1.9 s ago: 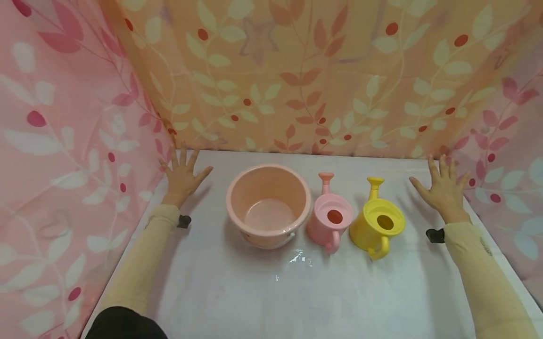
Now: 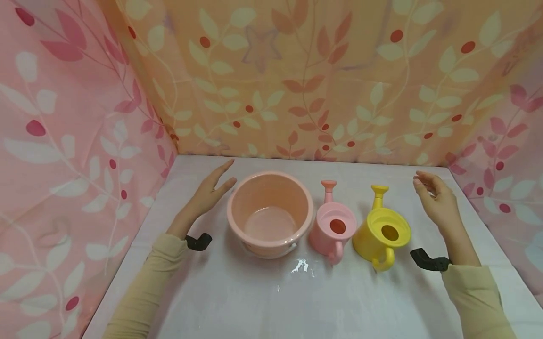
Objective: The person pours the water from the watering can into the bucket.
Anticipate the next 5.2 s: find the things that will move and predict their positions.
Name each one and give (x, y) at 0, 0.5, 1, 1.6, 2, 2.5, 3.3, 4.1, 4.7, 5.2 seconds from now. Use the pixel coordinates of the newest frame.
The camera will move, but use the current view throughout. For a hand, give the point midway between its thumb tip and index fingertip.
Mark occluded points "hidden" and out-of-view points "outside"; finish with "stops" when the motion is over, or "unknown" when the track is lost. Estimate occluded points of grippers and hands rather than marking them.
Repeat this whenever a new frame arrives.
left hand: (232, 170) (244, 175) (250, 180) (254, 184) stops
right hand: (418, 176) (406, 182) (398, 188) (385, 200) (370, 212) (357, 234) (337, 252) (331, 252) (335, 253) (336, 250)

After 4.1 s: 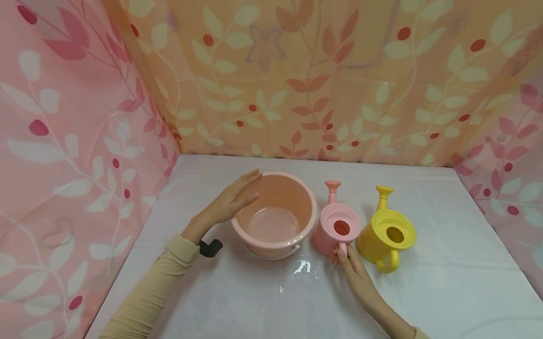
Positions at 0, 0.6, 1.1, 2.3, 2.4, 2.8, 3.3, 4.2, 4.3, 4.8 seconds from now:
pink watering can: (336, 230) (336, 231) (337, 230) (348, 215) (350, 215) (351, 218) (348, 225) (349, 231) stops
right hand: (335, 254) (339, 254) (340, 252) (366, 241) (369, 242) (373, 245) (372, 249) (379, 249) stops

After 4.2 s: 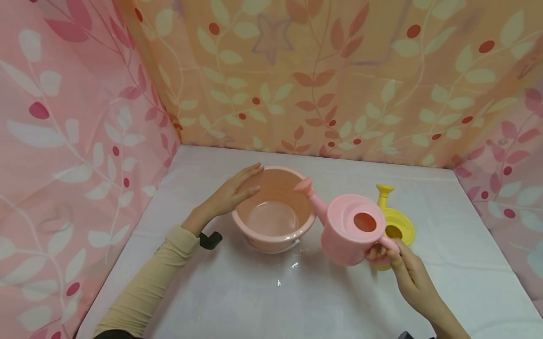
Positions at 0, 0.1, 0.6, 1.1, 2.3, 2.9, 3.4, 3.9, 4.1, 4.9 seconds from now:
pink watering can: (351, 228) (352, 228) (352, 227) (352, 226) (352, 223) (352, 222) (353, 222) (353, 221) (354, 220) (354, 212)
right hand: (381, 247) (381, 246) (381, 246) (384, 244) (386, 230) (385, 231) (384, 230) (386, 226) (387, 224) (388, 212)

